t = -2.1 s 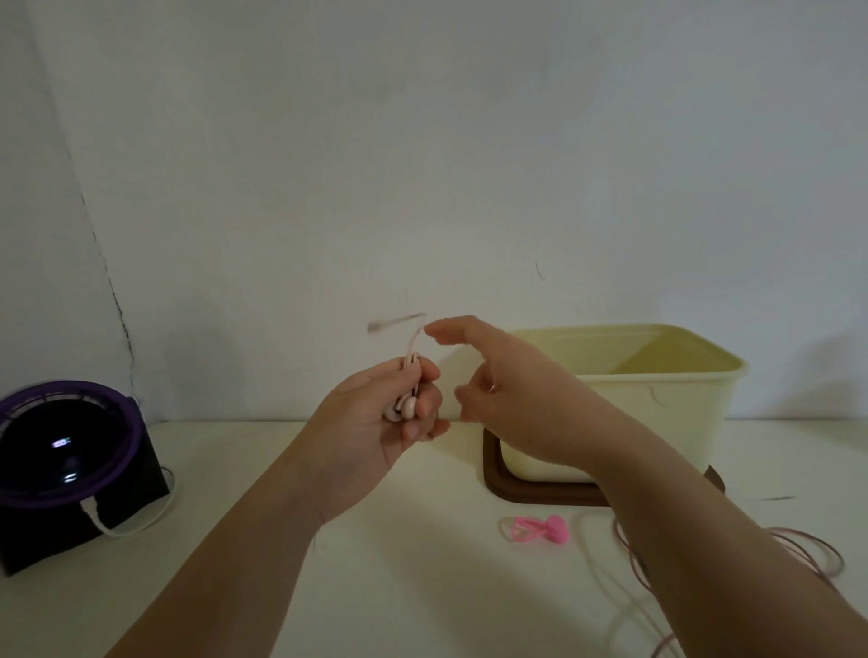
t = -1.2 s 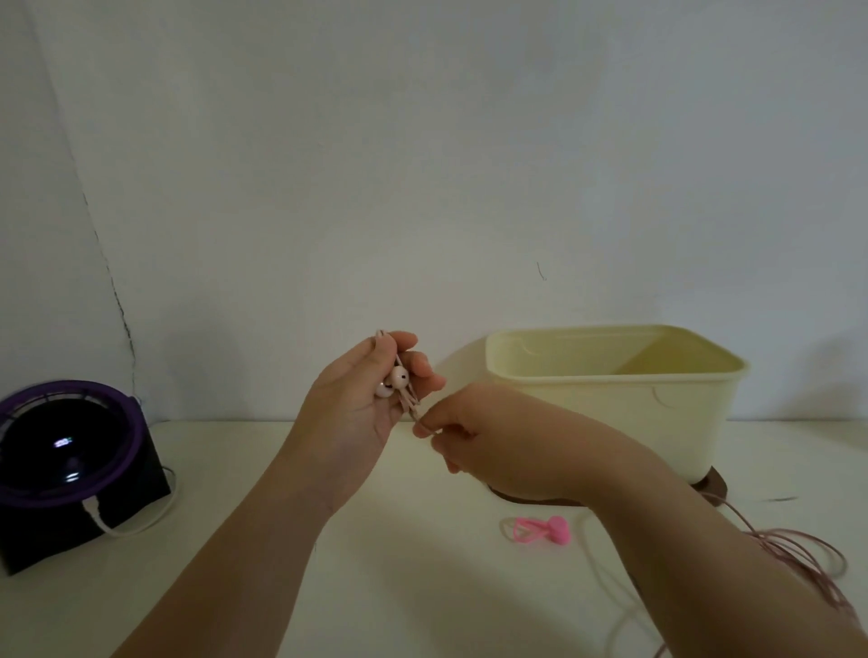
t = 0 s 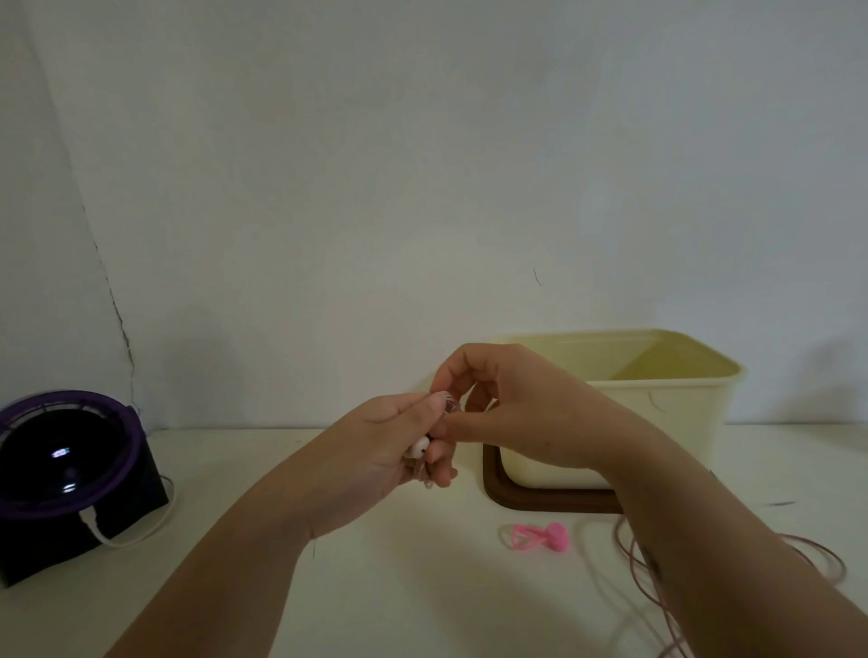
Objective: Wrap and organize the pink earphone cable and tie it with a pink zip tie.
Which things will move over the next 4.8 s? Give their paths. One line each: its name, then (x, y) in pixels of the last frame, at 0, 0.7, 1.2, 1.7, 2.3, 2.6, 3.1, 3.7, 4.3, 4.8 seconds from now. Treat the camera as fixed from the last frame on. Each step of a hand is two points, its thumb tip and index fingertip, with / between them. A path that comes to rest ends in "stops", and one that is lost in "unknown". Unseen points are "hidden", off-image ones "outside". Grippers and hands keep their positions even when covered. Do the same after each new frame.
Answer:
pale pink earphone cable: (426, 441) (435, 399) (453, 402) (448, 445) (451, 446) (447, 438) (453, 454) (438, 458) (443, 420) (430, 481)
left hand: (450, 396)/(447, 442) (448, 386)/(445, 421) (467, 395)/(478, 411) (449, 386)/(477, 399) (453, 387)/(484, 409) (450, 395)/(485, 408) (473, 439)/(484, 375) (475, 469)/(469, 493) (447, 417)/(427, 431) (481, 491)/(466, 505)
right hand: (426, 421)/(430, 401) (429, 412)/(424, 397) (447, 427)/(429, 404) (433, 420)/(427, 420) (435, 410)/(425, 408) (440, 398)/(432, 401) (437, 420)/(432, 427) (432, 442)/(426, 446) (434, 423)/(425, 427) (428, 467)/(421, 461)

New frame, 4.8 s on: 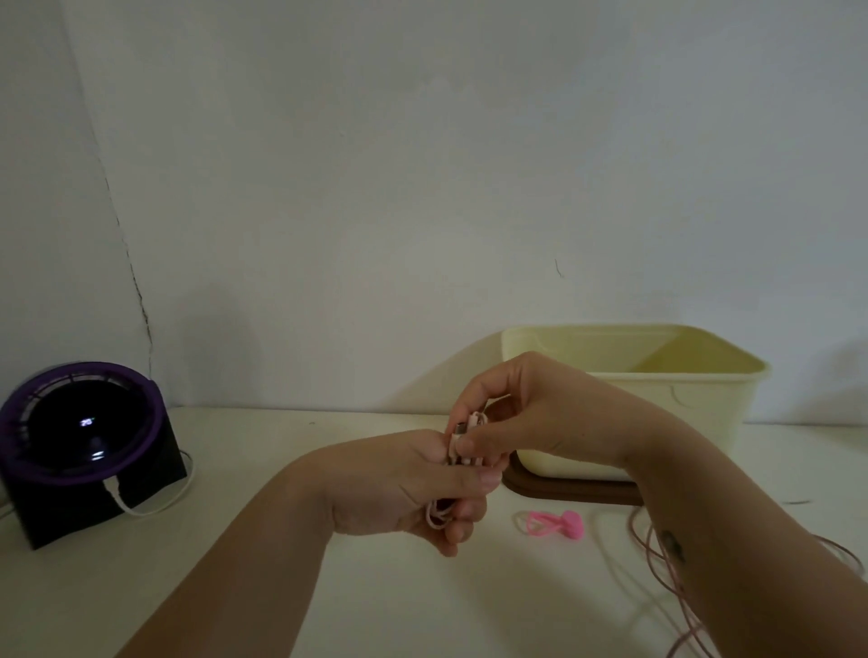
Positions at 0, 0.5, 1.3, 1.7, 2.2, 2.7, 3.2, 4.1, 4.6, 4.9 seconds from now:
pale pink earphone cable: (457, 461) (475, 431) (481, 444) (459, 415) (496, 504) (515, 523) (491, 507) (511, 500) (488, 482) (458, 479)
pink silicone cable tie: (556, 522) (556, 522) (556, 522) (556, 522) (543, 500) (539, 511) (561, 493) (531, 505) (541, 498) (565, 489)
pink silicone cable tie: (548, 528) (548, 528) (548, 528) (548, 528) (547, 521) (545, 526) (539, 552) (546, 561) stops
left hand: (508, 474)/(492, 487) (505, 428)/(505, 438) (503, 444)/(499, 475) (475, 416)/(476, 444) (512, 486)/(541, 507) (533, 510)/(564, 519) (502, 514)/(497, 540) (526, 503)/(532, 525) (510, 484)/(522, 502) (473, 470)/(493, 491)
right hand: (455, 448)/(448, 442) (465, 414)/(473, 415) (464, 428)/(472, 429) (468, 402)/(466, 406) (535, 527)/(532, 517) (525, 532)/(533, 530) (542, 517)/(549, 498) (529, 522)/(515, 499) (530, 508)/(526, 500) (555, 468)/(540, 483)

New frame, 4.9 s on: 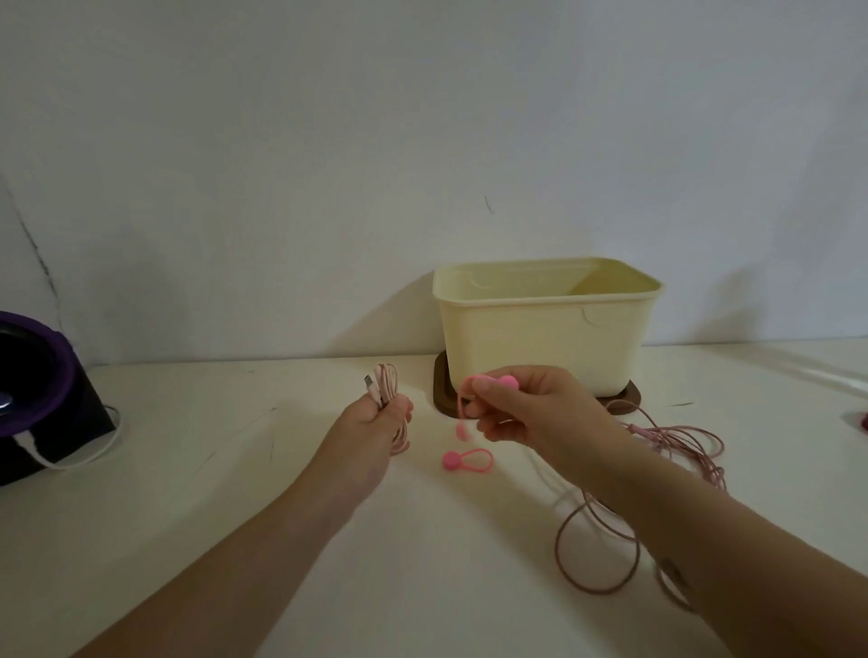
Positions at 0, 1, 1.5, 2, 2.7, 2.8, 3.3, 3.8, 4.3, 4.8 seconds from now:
pale pink earphone cable: (388, 402) (406, 428) (402, 379) (394, 440) (397, 374) (405, 374) (400, 371) (385, 385) (416, 398) (427, 382)
pink silicone cable tie: (480, 397) (417, 396) (409, 372) (400, 442) (421, 386) (423, 385) (428, 378) (415, 418) (427, 418) (430, 378)
left hand: (402, 393)/(420, 408) (409, 399)/(424, 424) (412, 364)/(423, 388) (408, 419)/(410, 453) (417, 367)/(425, 385) (410, 367)/(422, 369) (402, 362)/(421, 352) (418, 384)/(420, 377) (442, 422)/(434, 393) (458, 397)/(432, 365)
right hand: (473, 381)/(459, 395) (411, 398)/(388, 401) (421, 383)/(418, 372) (414, 454)/(388, 421) (406, 397)/(408, 395) (405, 395)/(408, 397) (421, 385)/(416, 393) (432, 424)/(414, 413) (429, 376)/(419, 379) (442, 372)/(426, 368)

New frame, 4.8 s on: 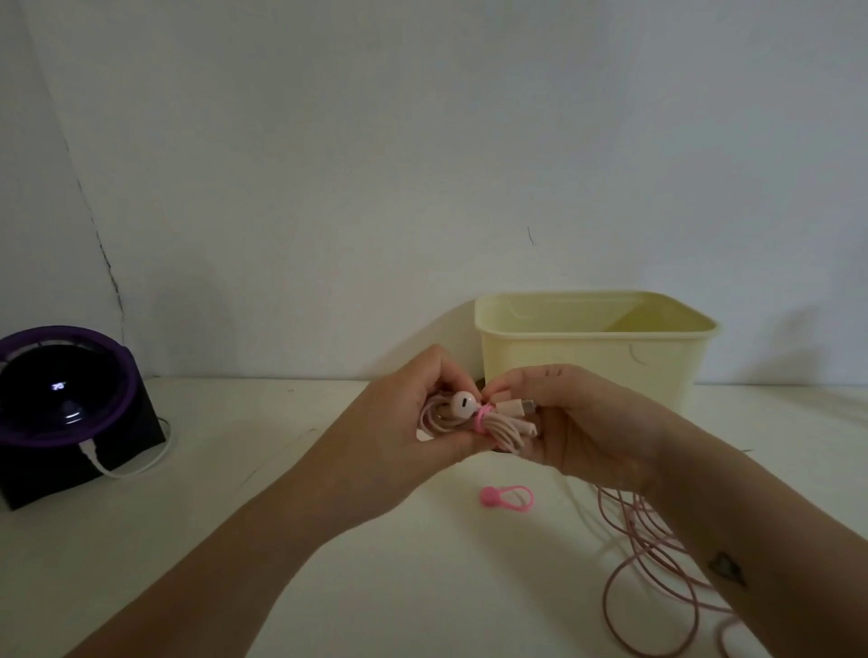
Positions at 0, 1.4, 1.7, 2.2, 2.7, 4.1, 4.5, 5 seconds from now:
pale pink earphone cable: (476, 419) (462, 409) (455, 412) (453, 421) (432, 389) (446, 391) (452, 397) (455, 401)
pink silicone cable tie: (483, 418) (480, 393) (469, 400) (475, 392) (479, 377) (466, 395) (474, 388) (475, 390)
left hand: (509, 438)/(483, 403) (474, 387)/(499, 389) (456, 372)/(487, 381) (467, 383)/(486, 397) (451, 367)/(456, 374) (456, 377)/(471, 374) (461, 381)/(479, 377) (464, 381)/(483, 376)
right hand: (491, 410)/(474, 404) (468, 397)/(468, 402) (466, 402)/(458, 401) (470, 395)/(471, 401) (482, 375)/(485, 381) (462, 417)/(460, 394) (469, 382)/(478, 399) (462, 398)/(464, 389)

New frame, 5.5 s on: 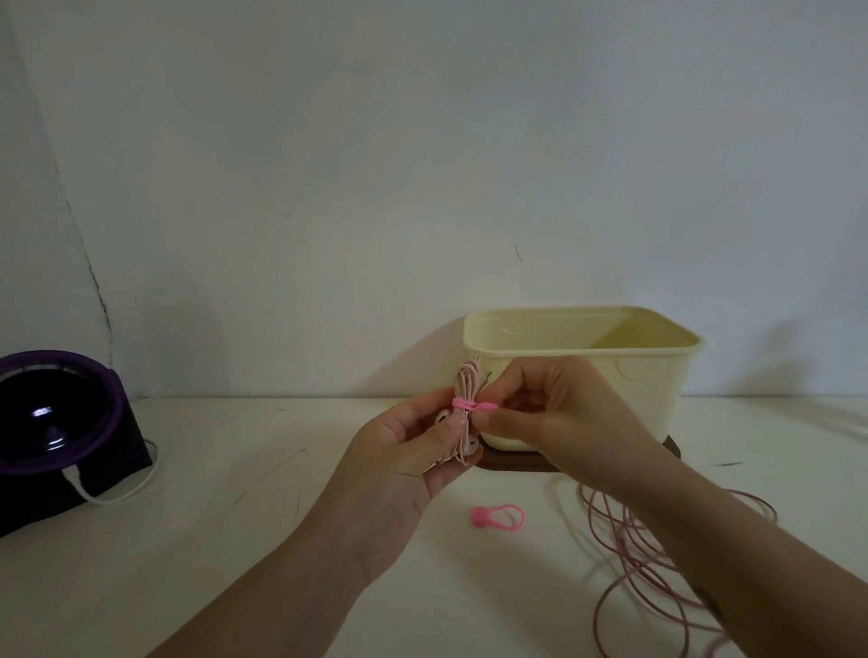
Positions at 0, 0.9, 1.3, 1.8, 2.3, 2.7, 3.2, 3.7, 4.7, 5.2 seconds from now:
pale pink earphone cable: (464, 412) (466, 429) (463, 429) (467, 416) (453, 408) (436, 398) (426, 418) (444, 411) (436, 427) (445, 427)
pink silicone cable tie: (473, 406) (470, 446) (461, 448) (467, 428) (455, 418) (447, 409) (438, 422) (462, 404) (460, 426) (465, 418)
left hand: (463, 420)/(475, 385) (493, 423)/(468, 434) (476, 428)/(470, 431) (467, 424)/(484, 406) (450, 404)/(461, 394) (439, 399)/(435, 381) (447, 404)/(459, 382) (445, 394)/(472, 396) (446, 395)/(466, 398) (451, 406)/(471, 394)
right hand: (465, 409)/(479, 415) (468, 429)/(454, 416) (464, 417)/(459, 412) (461, 414)/(460, 394) (450, 426)/(453, 427) (441, 419)/(453, 427) (425, 437)/(433, 428) (455, 407)/(460, 410) (452, 430)/(450, 424) (459, 420)/(448, 418)

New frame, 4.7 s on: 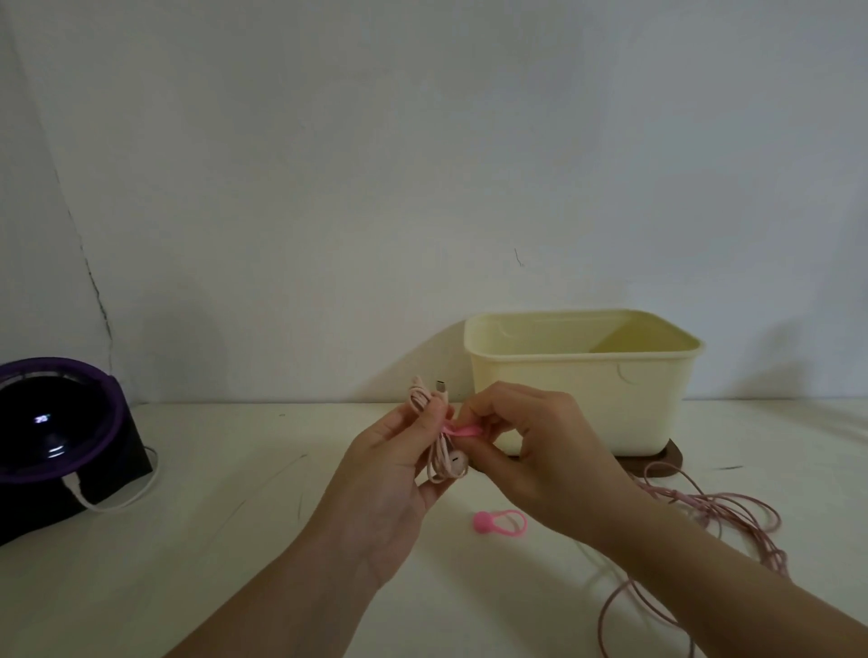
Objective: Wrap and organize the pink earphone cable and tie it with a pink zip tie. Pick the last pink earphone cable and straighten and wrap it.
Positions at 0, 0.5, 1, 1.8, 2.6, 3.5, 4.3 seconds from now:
pale pink earphone cable: (438, 433) (447, 432) (457, 438) (528, 344) hidden hidden hidden
pink silicone cable tie: (462, 431) (467, 423) (476, 430) (538, 348) hidden hidden hidden
dark pink earphone cable: (709, 524) (709, 524) (709, 524) (709, 524) (720, 593) outside (841, 377)
left hand: (448, 401)/(468, 403) (453, 411)/(473, 400) (469, 433)/(489, 403) (489, 484)/(497, 455) (497, 549)/(510, 515) (552, 223)/(596, 239) (344, 136)/(379, 169)
right hand: (455, 436)/(453, 429) (461, 426)/(450, 424) (466, 430)/(466, 408) (538, 335)/(556, 334) (686, 480)/(663, 476) (700, 188)/(690, 199) (734, 165)/(692, 207)

